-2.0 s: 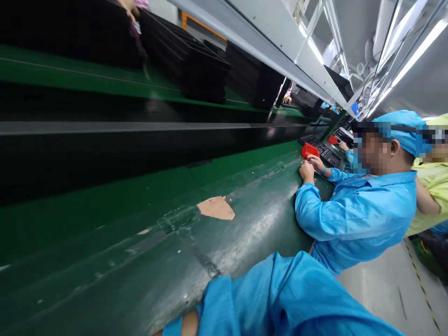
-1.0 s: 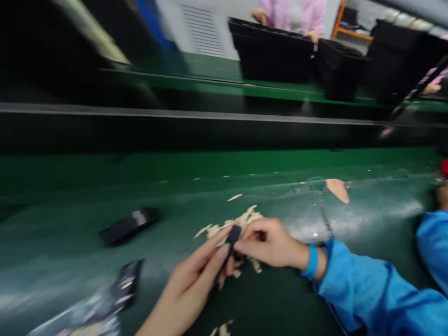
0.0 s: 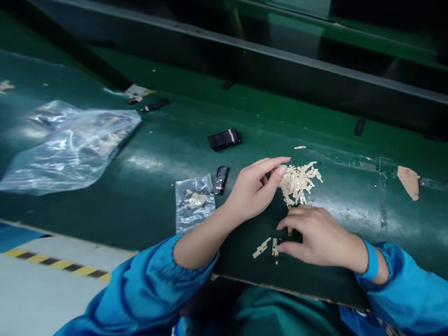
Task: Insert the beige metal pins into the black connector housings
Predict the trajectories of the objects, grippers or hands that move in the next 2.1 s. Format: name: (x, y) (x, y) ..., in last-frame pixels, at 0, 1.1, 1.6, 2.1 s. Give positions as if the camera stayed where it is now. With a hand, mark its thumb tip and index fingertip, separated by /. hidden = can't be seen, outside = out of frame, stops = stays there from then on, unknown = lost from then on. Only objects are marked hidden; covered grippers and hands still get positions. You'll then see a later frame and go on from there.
right hand: (281, 244)/(281, 233) (283, 233)/(288, 227) unknown

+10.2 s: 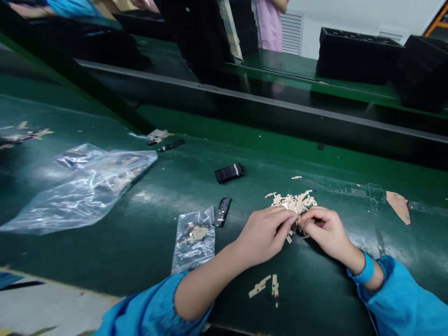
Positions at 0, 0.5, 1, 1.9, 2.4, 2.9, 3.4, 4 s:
left hand: (290, 218)/(296, 223) (293, 223)/(297, 225) (294, 226)/(297, 231) (292, 225)/(296, 229) (296, 218)/(288, 226) (297, 224)/(296, 235) (296, 225)/(295, 231) (298, 222)/(297, 225)
right hand: (303, 224)/(298, 228) (304, 225)/(303, 230) (302, 227)/(301, 232) (308, 220)/(304, 229) (298, 222)/(297, 213) (302, 223)/(303, 228) (299, 222)/(302, 221) (300, 220)/(303, 222)

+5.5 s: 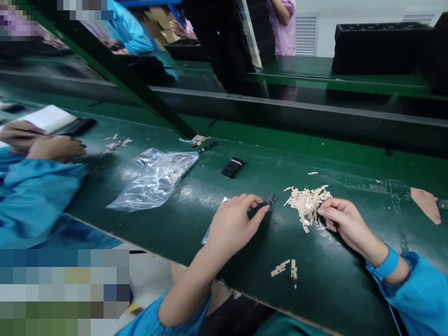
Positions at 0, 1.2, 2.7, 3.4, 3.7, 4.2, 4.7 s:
black connector housing: (262, 205) (314, 199) (315, 197) (315, 203) stops
left hand: (269, 209)/(263, 209) (315, 210)/(314, 194) (319, 206)/(317, 191) (312, 218)/(318, 196) stops
right hand: (316, 212)/(320, 216) (320, 204)/(322, 209) (315, 213)/(320, 219) (319, 203)/(322, 209) stops

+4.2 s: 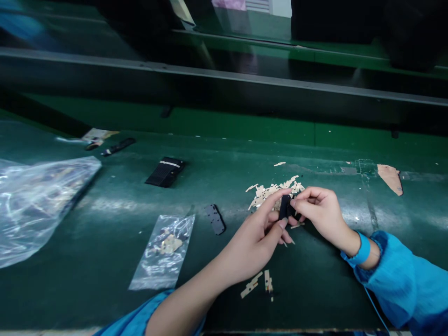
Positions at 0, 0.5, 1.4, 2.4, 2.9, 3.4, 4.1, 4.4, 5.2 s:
left hand: (286, 220)/(290, 192) (286, 220)/(291, 193) (285, 221)/(291, 192) (284, 222)/(289, 193) (285, 221)/(290, 192) (285, 221)/(289, 191) (287, 223)/(291, 188) (287, 222)/(290, 187) (286, 209)/(293, 190)
right hand: (288, 202)/(296, 208) (289, 202)/(295, 208) (289, 207)/(295, 208) (291, 208)/(294, 209) (290, 209)/(294, 208) (286, 213)/(293, 205) (285, 207)/(293, 204) (281, 213)/(293, 217) (284, 214)/(293, 219)

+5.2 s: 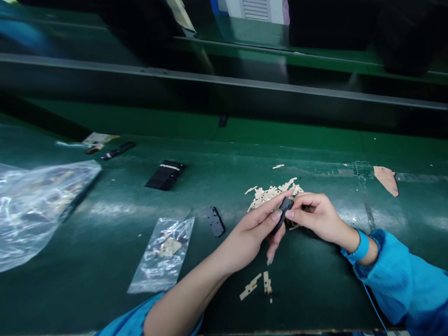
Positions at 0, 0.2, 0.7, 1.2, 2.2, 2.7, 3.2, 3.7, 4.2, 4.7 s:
black connector housing: (283, 210) (284, 209) (280, 206) (281, 207) (279, 209) (282, 213) (282, 215) (282, 214) (292, 142) (292, 142)
left hand: (285, 210)/(292, 192) (283, 209)/(291, 192) (279, 205)/(287, 190) (278, 210)/(289, 196) (280, 207)/(283, 204) (281, 211)/(282, 216) (283, 216)/(282, 223) (279, 209)/(285, 215) (253, 209)/(257, 195) (276, 293)/(264, 290)
right hand: (283, 215)/(292, 221) (282, 217)/(290, 220) (284, 213)/(291, 209) (291, 205)/(292, 206) (291, 205)/(295, 202) (290, 204)/(294, 209) (286, 206)/(295, 203) (288, 204)/(299, 217) (294, 195)/(304, 203) (277, 265)/(277, 264)

